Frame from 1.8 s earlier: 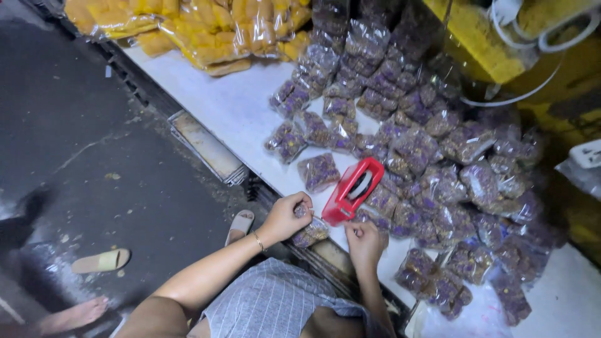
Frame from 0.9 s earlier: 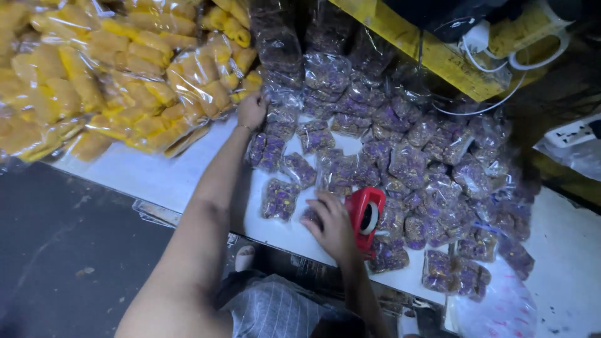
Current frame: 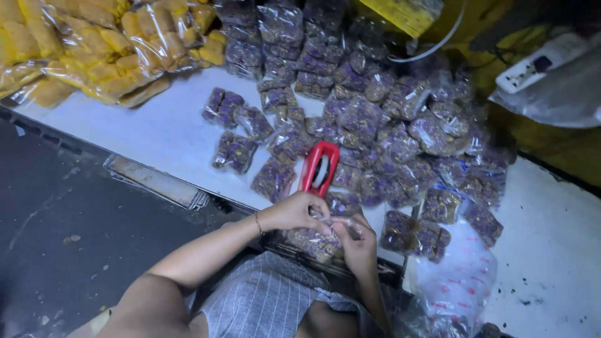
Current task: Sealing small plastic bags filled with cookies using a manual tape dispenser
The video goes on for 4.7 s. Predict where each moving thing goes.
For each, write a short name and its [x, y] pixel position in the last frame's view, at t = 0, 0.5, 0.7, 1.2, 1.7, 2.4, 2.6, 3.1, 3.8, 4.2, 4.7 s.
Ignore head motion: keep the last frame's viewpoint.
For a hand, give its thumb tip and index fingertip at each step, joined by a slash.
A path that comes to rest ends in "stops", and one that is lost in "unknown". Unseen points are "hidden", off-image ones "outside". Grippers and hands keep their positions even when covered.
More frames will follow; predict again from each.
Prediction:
clear bag of brown and purple cookies: [315, 242] [355, 263] [370, 256] [361, 249] [290, 235] [282, 170] [268, 150] [260, 113] stops
clear bag of purple cookies: [280, 23] [280, 23] [280, 23] [280, 23] [280, 23] [280, 23] [280, 23] [293, 22] [317, 231] [346, 257] [375, 246]
left hand: [331, 230]/[331, 220] [377, 255]/[381, 248] [381, 251]/[380, 248] [371, 234]/[367, 230] [287, 218]/[282, 209] [275, 157]/[276, 155] [261, 116]/[264, 108] [281, 11]/[283, 14] [337, 203]/[329, 215] [362, 250]/[365, 248] [380, 252]/[374, 246]
right hand: [336, 223]/[331, 218] [376, 254]/[384, 250] [383, 253]/[383, 250] [376, 233]/[387, 241] [315, 198]/[319, 196] [287, 155]/[302, 149] [246, 150]/[270, 133] [241, 165]/[240, 160] [335, 216]/[333, 214] [362, 239]/[369, 234] [387, 248]/[383, 253]

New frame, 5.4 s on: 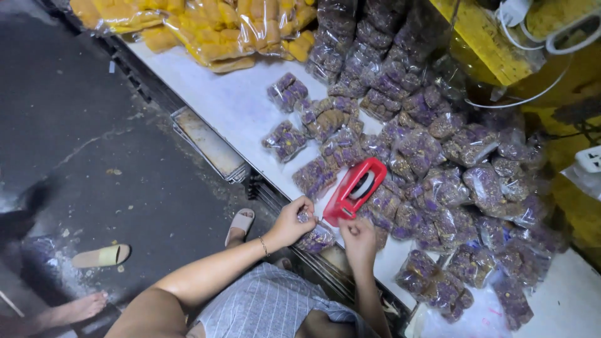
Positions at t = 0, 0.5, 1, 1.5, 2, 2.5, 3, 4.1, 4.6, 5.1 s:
clear bag of purple cookies: [315, 237] [331, 182] [360, 134] [354, 129] stops
clear bag of purple cookies: [326, 59] [326, 59] [323, 62] [317, 166] [340, 247] [381, 280] [361, 278] [311, 178] [386, 134] [386, 134]
clear bag of purple cookies: [335, 19] [335, 19] [335, 19] [335, 19] [335, 19] [335, 19] [335, 19] [335, 19] [342, 14] [319, 180]
left hand: [317, 220]/[312, 212] [322, 164]/[321, 162] [323, 56]/[318, 51] [335, 136]/[333, 136] [363, 244]/[366, 238] [394, 285]/[396, 274] [374, 269]/[367, 265] [316, 139]/[316, 137] [334, 6]/[333, 8] [337, 142]/[332, 157]
right hand: [342, 219]/[347, 223] [327, 173]/[349, 169] [329, 138]/[341, 126] [333, 161]/[342, 152] [369, 239]/[369, 234] [398, 287]/[397, 280] [381, 263]/[391, 265] [305, 169]/[326, 151] [331, 143]/[339, 135] [335, 175]/[336, 170]

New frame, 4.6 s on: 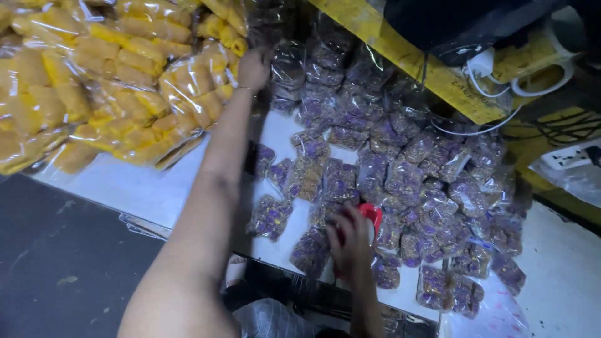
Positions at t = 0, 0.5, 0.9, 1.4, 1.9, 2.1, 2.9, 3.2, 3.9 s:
clear bag of purple cookies: [285, 64] [334, 275] [366, 331] outside [412, 324] [401, 313] [333, 293] [312, 261] [308, 277]
left hand: [274, 58]/[273, 58] [343, 238]/[338, 247] [380, 309]/[377, 313] outside [422, 330]/[416, 325] [410, 314]/[410, 303] [332, 276]/[333, 257] [337, 284]/[362, 256] [336, 280]/[360, 261]
right hand: [331, 228]/[334, 215] [348, 264]/[346, 256] [386, 305]/[376, 304] [416, 321]/[415, 314] [421, 320]/[417, 324] [411, 298]/[419, 305] [349, 282]/[350, 282] [370, 286]/[370, 289] [363, 293]/[365, 304]

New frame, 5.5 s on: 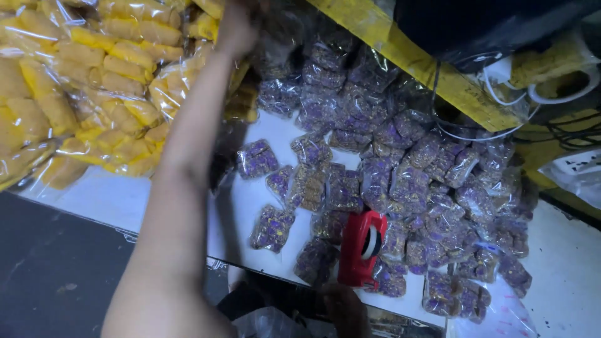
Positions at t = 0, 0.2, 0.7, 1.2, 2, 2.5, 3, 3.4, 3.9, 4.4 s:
clear bag of purple cookies: hidden [331, 182] [369, 330] outside [421, 312] [355, 332] [337, 295] [309, 235] [316, 198] [316, 198]
clear bag of purple cookies: [317, 111] [317, 111] [317, 111] [317, 111] [317, 111] [317, 111] [317, 111] [317, 111] [326, 112] [348, 302]
right hand: [329, 300]/[327, 289] [333, 276]/[345, 253] [384, 321]/[379, 316] [425, 315]/[428, 307] [437, 312]/[441, 326] [360, 266]/[362, 262] [359, 297]/[361, 293] [316, 250]/[336, 233] [329, 240]/[331, 227] [365, 296]/[364, 293]

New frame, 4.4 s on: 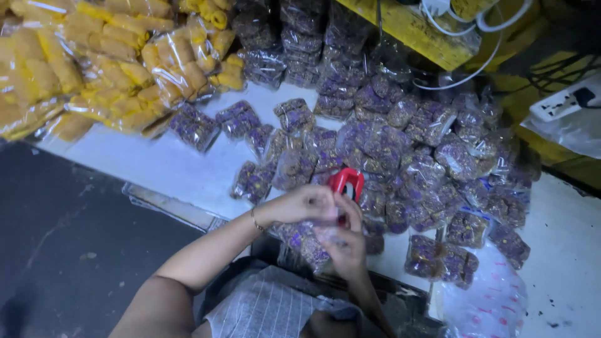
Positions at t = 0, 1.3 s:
clear bag of purple cookies: [308, 240] [395, 283]
left hand: [335, 206]/[332, 209] [404, 285]/[395, 278]
right hand: [322, 232]/[321, 229] [409, 275]/[413, 290]

